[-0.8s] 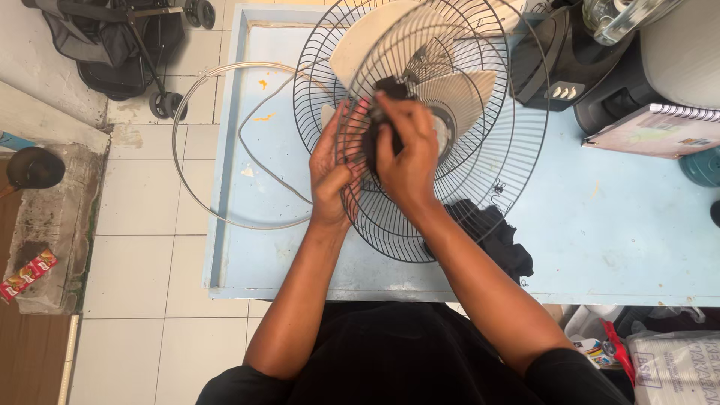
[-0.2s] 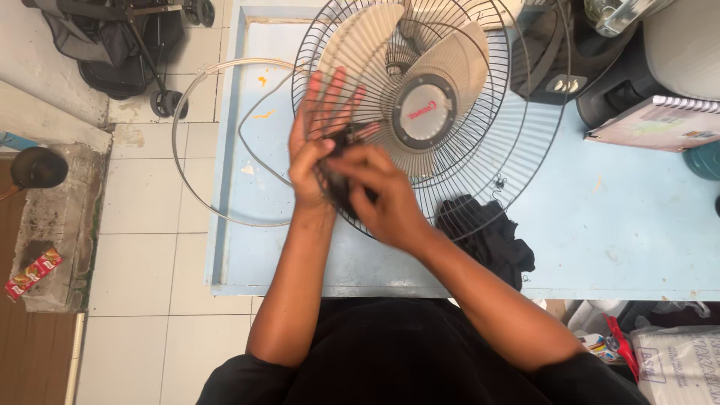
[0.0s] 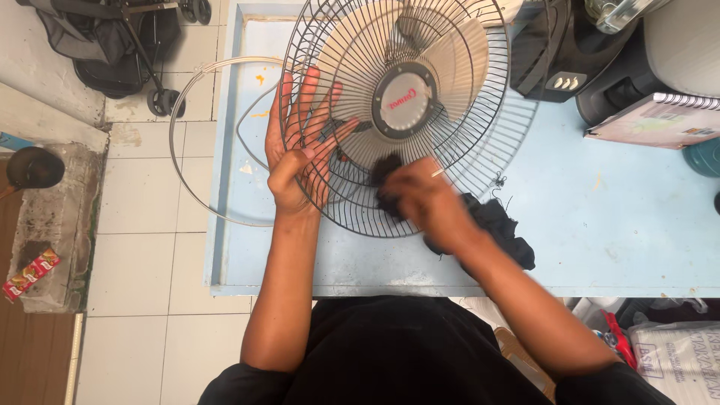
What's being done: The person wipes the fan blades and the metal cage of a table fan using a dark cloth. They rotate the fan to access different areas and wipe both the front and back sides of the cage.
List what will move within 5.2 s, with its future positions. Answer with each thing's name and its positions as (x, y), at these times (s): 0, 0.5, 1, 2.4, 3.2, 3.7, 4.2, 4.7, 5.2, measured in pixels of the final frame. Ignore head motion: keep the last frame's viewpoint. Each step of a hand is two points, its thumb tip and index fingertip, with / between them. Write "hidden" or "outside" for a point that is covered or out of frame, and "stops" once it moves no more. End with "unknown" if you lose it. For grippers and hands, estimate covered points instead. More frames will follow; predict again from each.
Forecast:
round black wire fan grille with logo hub: (404, 100) (410, 93) (405, 75) (410, 107) (452, 146) (444, 144) (436, 143) (423, 121) (389, 102)
small dark wiping cloth: (388, 183) (389, 183) (374, 174) (502, 112) (465, 58) (382, 108) (349, 134) (357, 114) (399, 155)
left hand: (309, 153)/(291, 75) (310, 151)/(290, 81) (300, 144)/(269, 64) (384, 226)/(333, 133) (387, 231)/(370, 138) (377, 200)/(374, 138) (346, 171)/(362, 125) (345, 168)/(350, 105) (312, 167)/(302, 94)
right hand: (407, 202)/(388, 191) (413, 195)/(394, 186) (370, 208)/(358, 190) (511, 113)/(535, 88) (471, 76)/(477, 36) (392, 131)/(389, 108) (363, 165)/(347, 146) (380, 140)/(368, 130) (405, 179)/(392, 161)

